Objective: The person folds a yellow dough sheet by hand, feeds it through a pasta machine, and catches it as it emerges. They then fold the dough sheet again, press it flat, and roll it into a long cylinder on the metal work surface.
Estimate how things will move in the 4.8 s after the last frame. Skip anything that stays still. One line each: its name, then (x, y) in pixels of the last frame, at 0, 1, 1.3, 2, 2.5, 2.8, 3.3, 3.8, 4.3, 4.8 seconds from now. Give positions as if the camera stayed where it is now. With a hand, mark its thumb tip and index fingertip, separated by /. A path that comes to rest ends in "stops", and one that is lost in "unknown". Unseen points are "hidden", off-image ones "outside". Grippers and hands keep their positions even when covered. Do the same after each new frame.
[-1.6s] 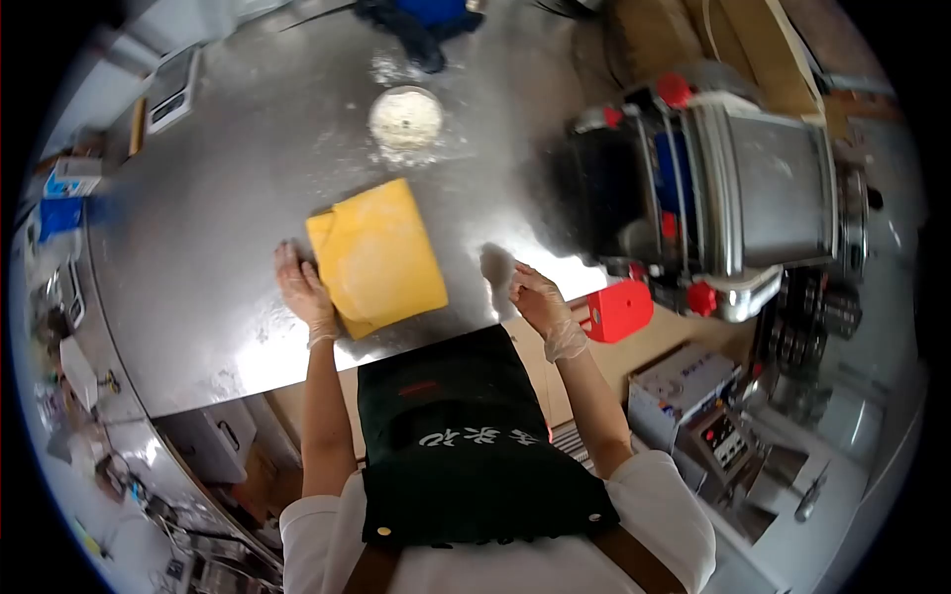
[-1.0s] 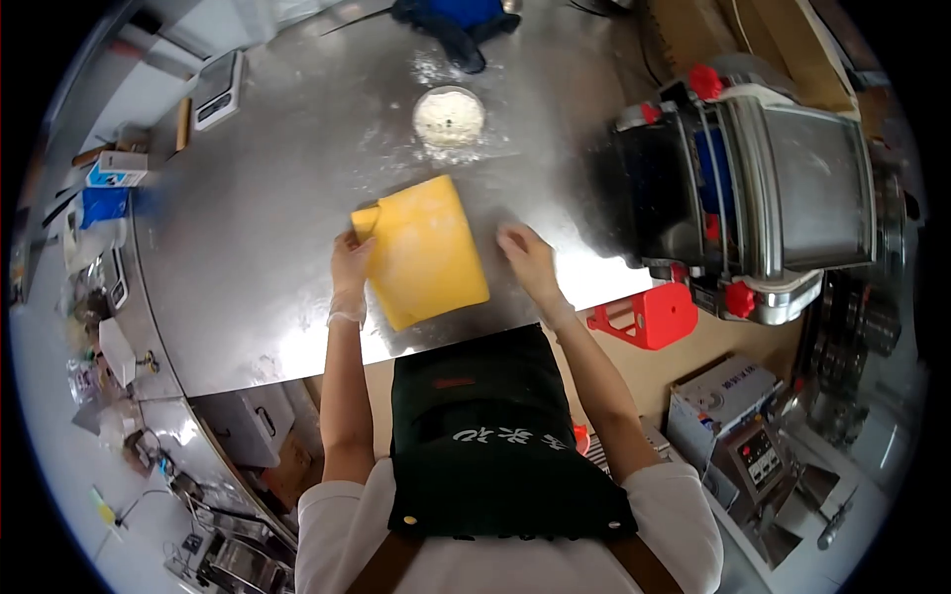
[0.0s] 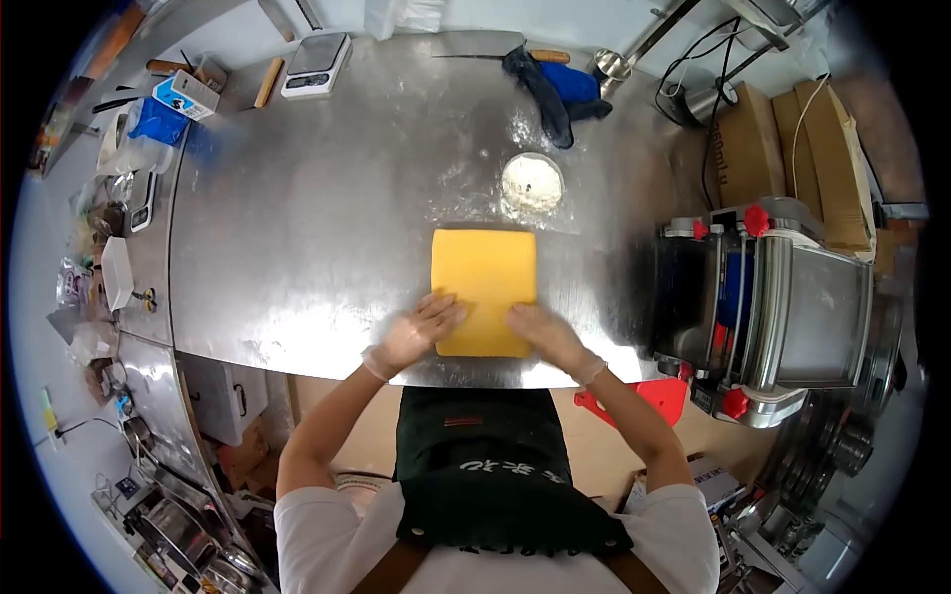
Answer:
yellow dough sheet: (484, 291) (483, 286) (483, 286) (491, 295) (790, 345) (862, 340) (828, 328) (834, 333) (833, 324) (804, 315)
left hand: (449, 329)/(470, 310) (412, 298)/(387, 273) (393, 306)/(378, 285) (460, 289)/(457, 274) (734, 313)/(748, 261) (872, 301)/(872, 285) (837, 292)/(838, 277) (833, 322)/(860, 289) (733, 286)/(734, 291) (730, 297)/(731, 288)
right hand: (531, 327)/(509, 310) (451, 324)/(444, 287) (466, 273)/(472, 234) (520, 282)/(523, 268) (768, 410)/(792, 375) (869, 379)/(870, 362) (846, 356)/(851, 349) (836, 350)/(860, 350) (839, 345)/(864, 342) (831, 344)/(853, 337)

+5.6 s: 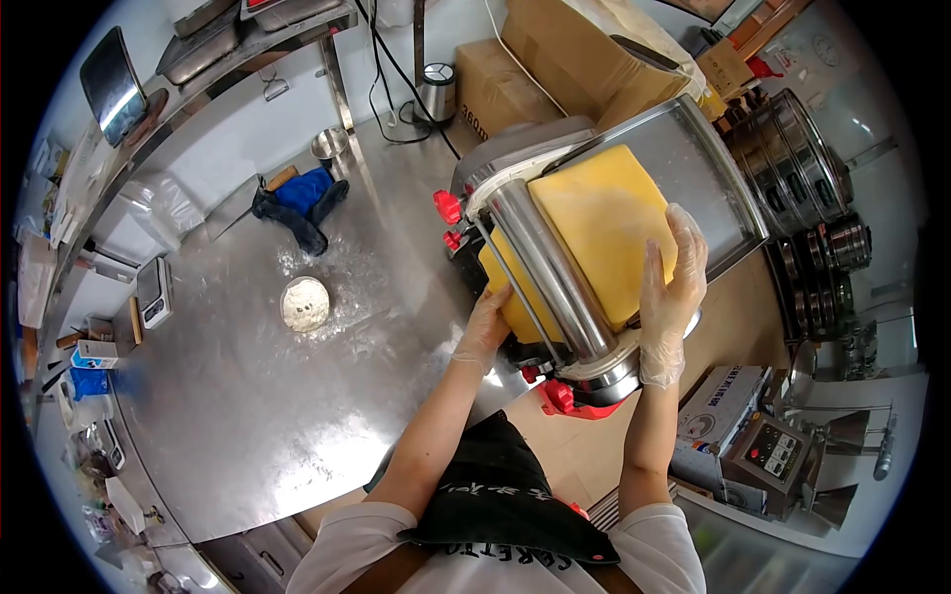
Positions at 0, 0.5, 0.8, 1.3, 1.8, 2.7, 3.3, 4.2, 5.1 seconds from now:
yellow dough sheet: (591, 241) (585, 246) (581, 248) (575, 251) (524, 272) (502, 294) (486, 304) (468, 320) (427, 345)
left hand: (508, 285)/(509, 270) (498, 290)/(499, 276) (492, 293)/(493, 280) (480, 298)/(480, 287) (470, 306)/(470, 295) (433, 330)/(437, 320) (409, 341)/(433, 329) (383, 353)/(406, 341) (317, 401)/(339, 390)
right hand: (654, 244)/(671, 211) (653, 245)/(668, 211) (652, 246)/(666, 211) (650, 244)/(663, 212) (650, 245)/(661, 212) (474, 359)/(466, 350) (443, 378)/(432, 368) (481, 403)/(469, 399) (527, 302)/(513, 292)

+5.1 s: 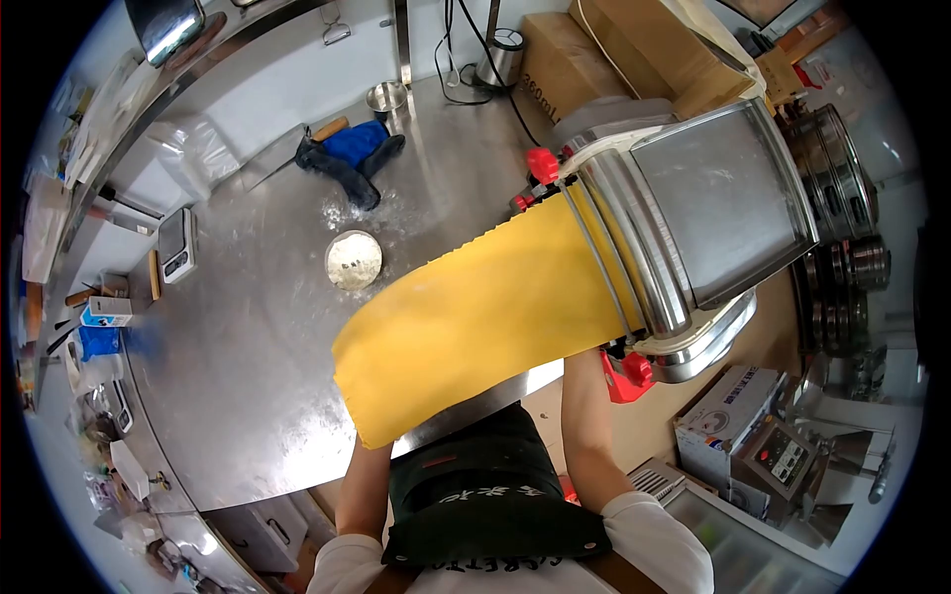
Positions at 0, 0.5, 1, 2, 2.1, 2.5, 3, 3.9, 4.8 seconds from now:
yellow dough sheet: (483, 312) (424, 352) (357, 382) (350, 385) (367, 374) (394, 367) (392, 364) (403, 361) (360, 382)
left hand: (358, 366)/(382, 354) (320, 406)/(344, 396) (303, 412)/(272, 399) (337, 442)/(324, 439) (365, 425)/(353, 419) (412, 402)/(404, 394) (343, 375)/(307, 350) (410, 402)/(398, 376) (373, 380)/(344, 353)
right hand: (585, 276)/(571, 265) (522, 306)/(505, 297) (437, 343)/(436, 313) (299, 375)/(293, 365) (332, 358)/(329, 349) (375, 351)/(375, 329) (362, 411)/(353, 373) (460, 353)/(469, 351) (369, 347)/(358, 324)

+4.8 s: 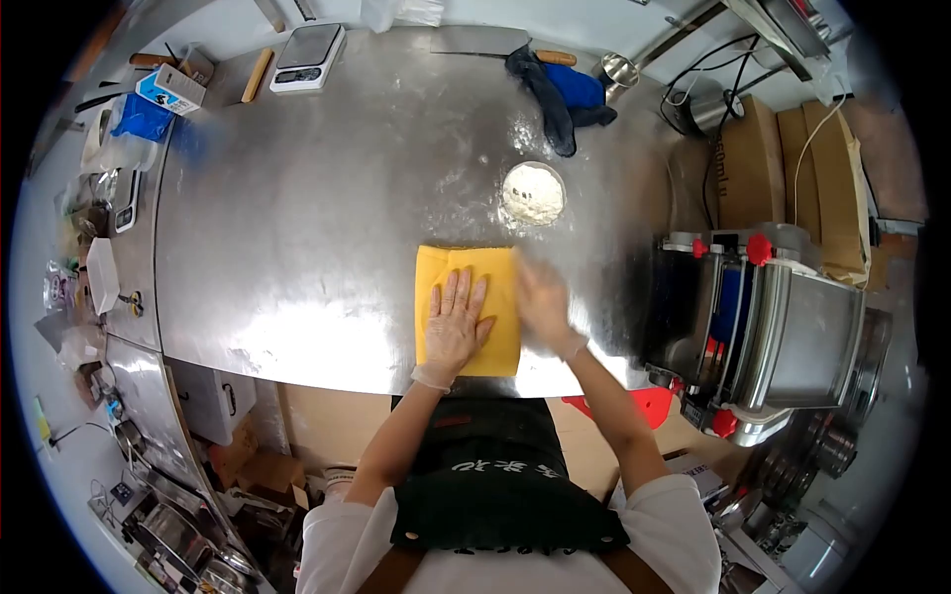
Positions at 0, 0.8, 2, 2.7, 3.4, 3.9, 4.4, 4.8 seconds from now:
left hand: (490, 318)/(481, 277) (476, 372)/(465, 328) (446, 324)/(439, 295) (437, 328)/(460, 315) (470, 314)/(445, 274) (376, 321)/(350, 297) (402, 299)/(390, 281) (455, 296)/(452, 288)
right hand: (508, 286)/(512, 257) (480, 334)/(476, 302) (504, 311)/(505, 288) (523, 343)/(500, 332) (510, 258)/(504, 244) (477, 342)/(475, 302) (464, 332)/(464, 296) (514, 279)/(521, 268)

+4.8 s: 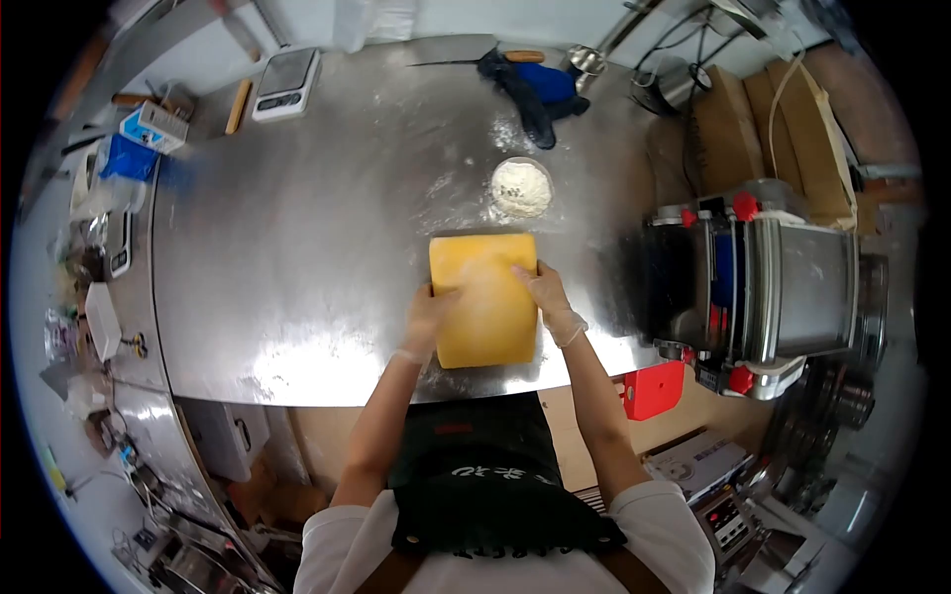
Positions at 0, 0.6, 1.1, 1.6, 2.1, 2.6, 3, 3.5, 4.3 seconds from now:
yellow dough sheet: (484, 300) (717, 311) (835, 298) (817, 294) (808, 292) (820, 293) (794, 286) (787, 285) (777, 284)
left hand: (459, 296)/(454, 289) (663, 306)/(667, 263) (846, 269)/(841, 260) (828, 269)/(827, 257) (816, 307)/(839, 273) (707, 246)/(696, 233) (721, 277)/(722, 279) (710, 283)/(709, 269) (693, 279)/(692, 270)
right hand: (513, 272)/(519, 261) (728, 369)/(739, 337) (852, 331)/(848, 316) (836, 321)/(843, 315) (825, 312)/(844, 308) (833, 318)/(857, 314) (830, 318)/(850, 309) (829, 319)/(848, 307) (825, 317)/(843, 304)

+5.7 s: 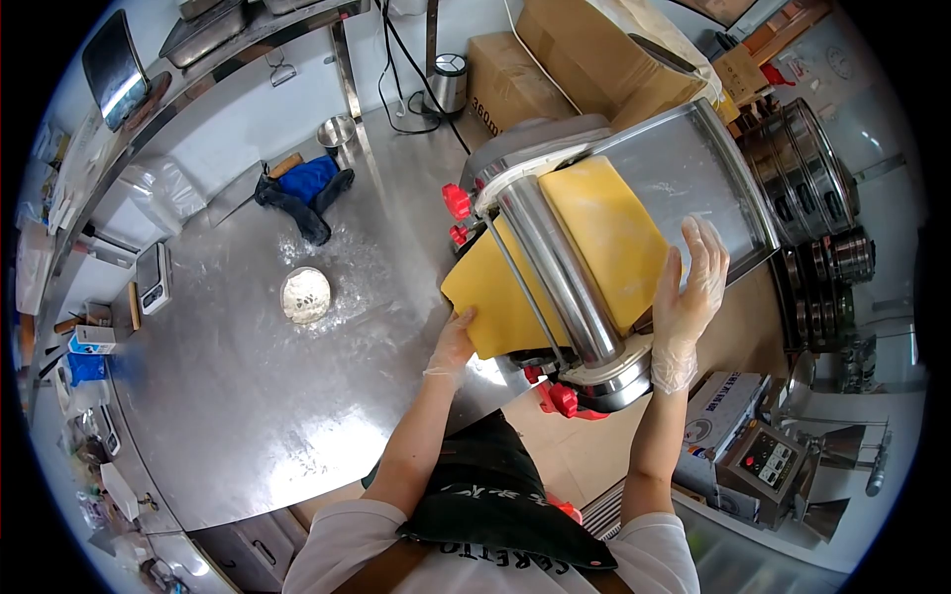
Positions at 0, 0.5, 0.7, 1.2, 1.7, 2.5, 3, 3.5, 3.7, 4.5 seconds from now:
yellow dough sheet: (574, 255) (520, 277) (514, 279) (496, 291) (484, 303) (470, 319) (449, 330) (432, 345) (422, 350) (312, 412)
left hand: (472, 307)/(473, 293) (453, 316)/(454, 303) (443, 321)/(445, 309) (427, 330)/(428, 317) (406, 339)/(423, 333) (404, 357)/(424, 352) (364, 392)/(384, 386) (338, 412)/(357, 404) (329, 412)/(348, 402) (283, 432)/(253, 415)
right hand: (678, 249)/(689, 220) (691, 264)/(702, 234) (601, 419)/(607, 344) (472, 363)/(463, 352) (439, 373)/(431, 361) (498, 378)/(480, 377) (509, 311)/(495, 303) (532, 300)/(518, 292) (518, 306)/(504, 298) (374, 377)/(367, 352)

